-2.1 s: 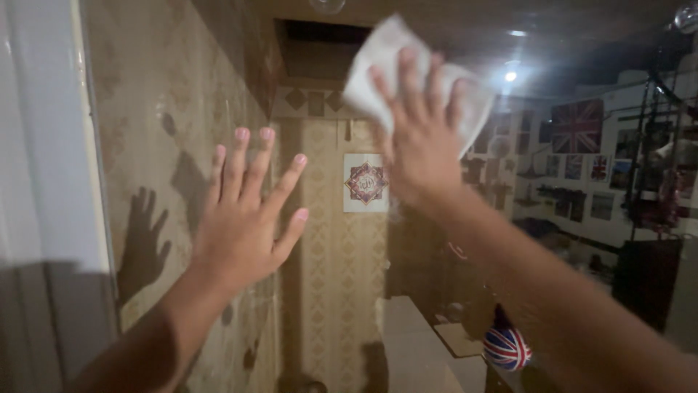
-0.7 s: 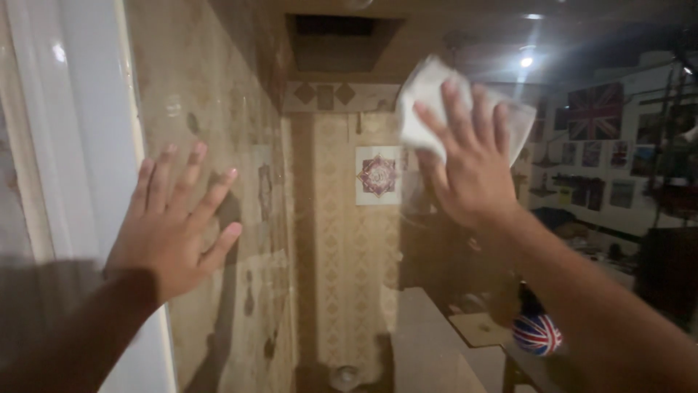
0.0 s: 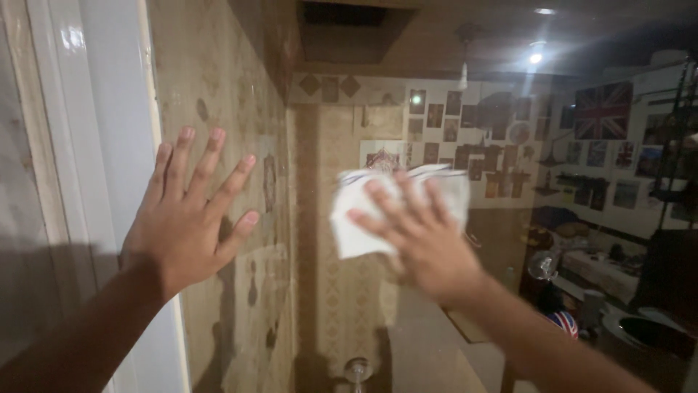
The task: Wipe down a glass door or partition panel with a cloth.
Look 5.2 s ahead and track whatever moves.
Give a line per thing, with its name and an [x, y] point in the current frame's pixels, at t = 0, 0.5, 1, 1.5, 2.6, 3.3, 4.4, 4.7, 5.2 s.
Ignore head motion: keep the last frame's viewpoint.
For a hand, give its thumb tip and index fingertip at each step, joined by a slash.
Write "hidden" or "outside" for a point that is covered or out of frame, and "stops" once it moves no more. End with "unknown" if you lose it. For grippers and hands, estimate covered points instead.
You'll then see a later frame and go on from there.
white folded cloth: [399, 211] [416, 87] [370, 240] [493, 82] [505, 104] [606, 143] [625, 287] [589, 321] [540, 370]
left hand: [252, 219]/[250, 155] [265, 217]/[261, 156] [268, 218]/[263, 157] [271, 218]/[266, 157] [457, 191]/[459, 146] [461, 186]/[464, 142] [452, 247]/[458, 201] [398, 270]/[399, 226] [327, 301]/[334, 250]
right hand: [380, 255]/[346, 207] [372, 107]/[385, 55] [357, 286]/[324, 240] [450, 99]/[459, 56] [467, 143]/[462, 99] [566, 165]/[581, 124] [589, 281]/[620, 264] [555, 314]/[591, 298] [510, 358]/[553, 363]

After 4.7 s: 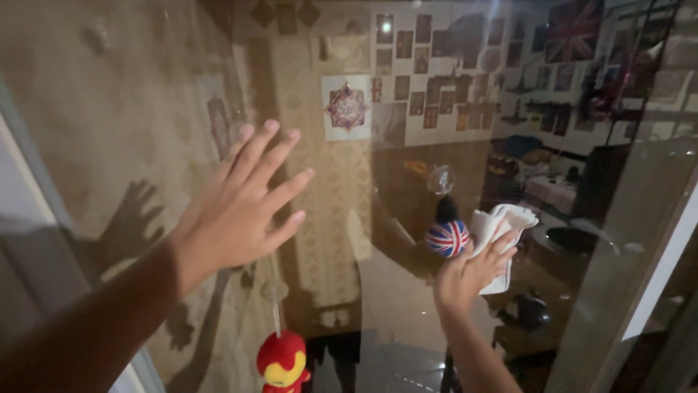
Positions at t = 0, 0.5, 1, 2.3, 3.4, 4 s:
white folded cloth: [499, 245] [456, 290] [396, 234] [383, 236] [408, 265] [210, 254]
left hand: [302, 214]/[305, 170] [231, 250]/[233, 200] [225, 250]/[223, 204] [242, 246]/[235, 203] [225, 256]/[217, 214] [101, 315]/[72, 270]
right hand: [471, 241]/[504, 224] [431, 282]/[470, 282] [369, 222]/[406, 212] [353, 239]/[391, 231] [393, 268]/[417, 265] [166, 286]/[163, 236]

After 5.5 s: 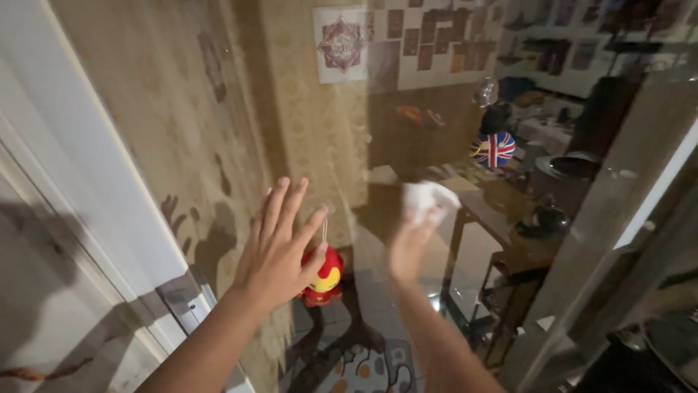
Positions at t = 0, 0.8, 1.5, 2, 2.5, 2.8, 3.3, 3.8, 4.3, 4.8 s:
white folded cloth: [429, 207] [475, 293] [406, 228] [461, 189] [451, 218] [454, 217] [489, 180] [577, 103] [637, 120] [586, 99]
Union Jack plush ornament: [494, 146] [494, 146] [494, 146] [494, 146] [494, 146] [462, 165] [450, 164] [475, 163] [496, 163] [525, 145]
left hand: [324, 246]/[324, 207] [336, 249]/[337, 214] [335, 206]/[345, 168] [366, 193]/[371, 156] [477, 167]/[496, 132] [461, 176]/[479, 143] [459, 179]/[460, 150] [484, 177]/[479, 152] [490, 181]/[492, 153] [541, 126]/[531, 89]
right hand: [415, 212]/[436, 205] [471, 286]/[467, 291] [379, 241]/[398, 210] [429, 194]/[453, 167] [423, 239]/[429, 207] [425, 238]/[430, 207] [454, 197]/[470, 165] [546, 106]/[576, 73] [617, 98]/[652, 93] [550, 101]/[587, 68]

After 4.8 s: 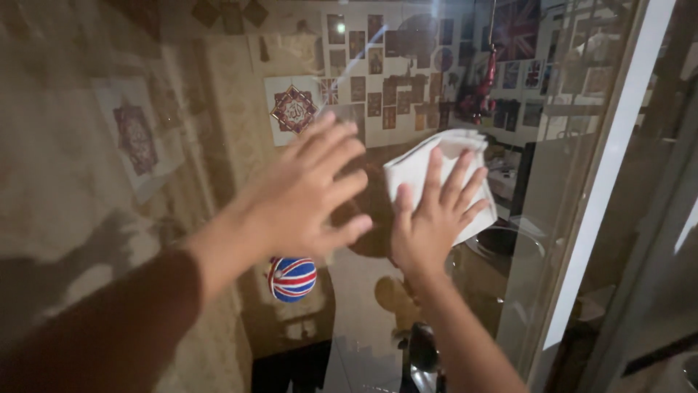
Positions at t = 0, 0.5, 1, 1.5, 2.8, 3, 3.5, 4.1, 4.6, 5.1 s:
white folded cloth: [441, 183] [531, 174] [435, 191] [469, 160] [541, 211] [500, 213] [432, 152] [414, 177] [400, 124] [397, 97]
left hand: [367, 224]/[361, 179] [346, 182]/[352, 130] [348, 190]/[353, 131] [343, 188]/[350, 132] [363, 184]/[368, 133] [373, 185]/[377, 133] [380, 180]/[398, 126] [307, 171]/[316, 119] [299, 166]/[305, 115] [309, 159]/[323, 102]
right hand: [404, 186]/[437, 151] [507, 157]/[541, 139] [405, 186]/[434, 156] [440, 156]/[473, 125] [525, 201]/[548, 199] [484, 205]/[511, 192] [394, 144]/[430, 113] [383, 181]/[412, 145] [370, 140]/[384, 98] [367, 121]/[377, 73]

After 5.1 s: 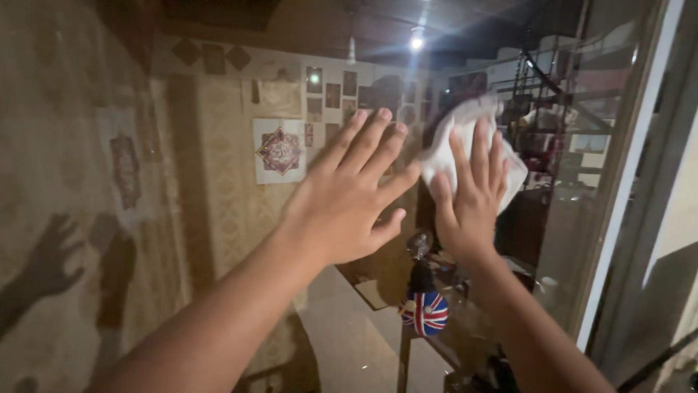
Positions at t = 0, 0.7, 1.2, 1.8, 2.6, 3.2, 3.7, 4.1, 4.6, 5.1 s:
white folded cloth: [473, 156] [465, 109] [474, 170] [467, 187] [483, 144] [457, 141] [446, 140] [466, 33] [452, 67] [461, 40]
left hand: [404, 212]/[418, 159] [402, 214]/[412, 161] [405, 219]/[417, 161] [404, 220]/[415, 160] [398, 213]/[402, 167] [375, 208]/[372, 162] [372, 174]/[369, 114] [340, 114]/[335, 38] [328, 104]/[321, 23] [333, 110]/[325, 28]
right hand: [441, 176]/[453, 133] [434, 127]/[447, 83] [441, 196]/[453, 152] [434, 211]/[451, 164] [443, 172]/[453, 123] [417, 173]/[419, 124] [404, 174]/[399, 123] [419, 63]/[417, 8] [403, 104]/[404, 46] [419, 68]/[414, 18]

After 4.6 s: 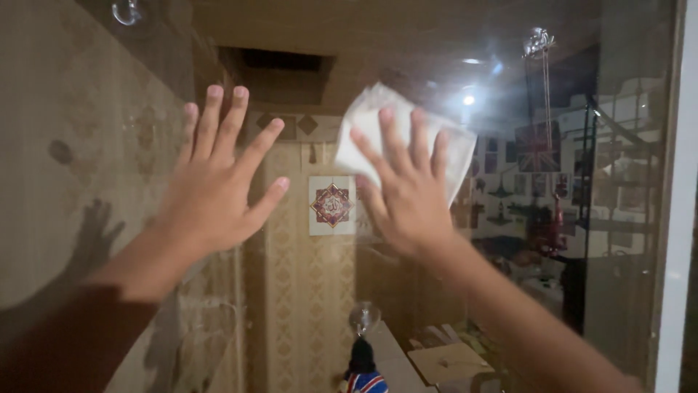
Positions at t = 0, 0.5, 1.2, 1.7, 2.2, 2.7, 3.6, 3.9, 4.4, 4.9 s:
white folded cloth: [406, 144] [418, 120] [293, 182] [211, 312] [339, 112] [183, 197] [282, 87] [367, 68] [479, 68] [502, 82]
left hand: [285, 182]/[278, 120] [290, 186]/[283, 122] [195, 242]/[194, 176] [97, 320]/[89, 254] [40, 226]/[13, 148] [20, 201]/outside [201, 144]/[178, 84] [303, 127]/[285, 58] [443, 111]/[415, 57] [447, 117]/[429, 61]
right hand: [361, 178]/[359, 129] [377, 145]/[375, 103] [235, 213]/[233, 162] [181, 371]/[131, 323] [286, 117]/[296, 73] [147, 256]/[91, 204] [240, 125]/[223, 75] [322, 94]/[319, 45] [434, 82]/[445, 36] [460, 92]/[473, 51]

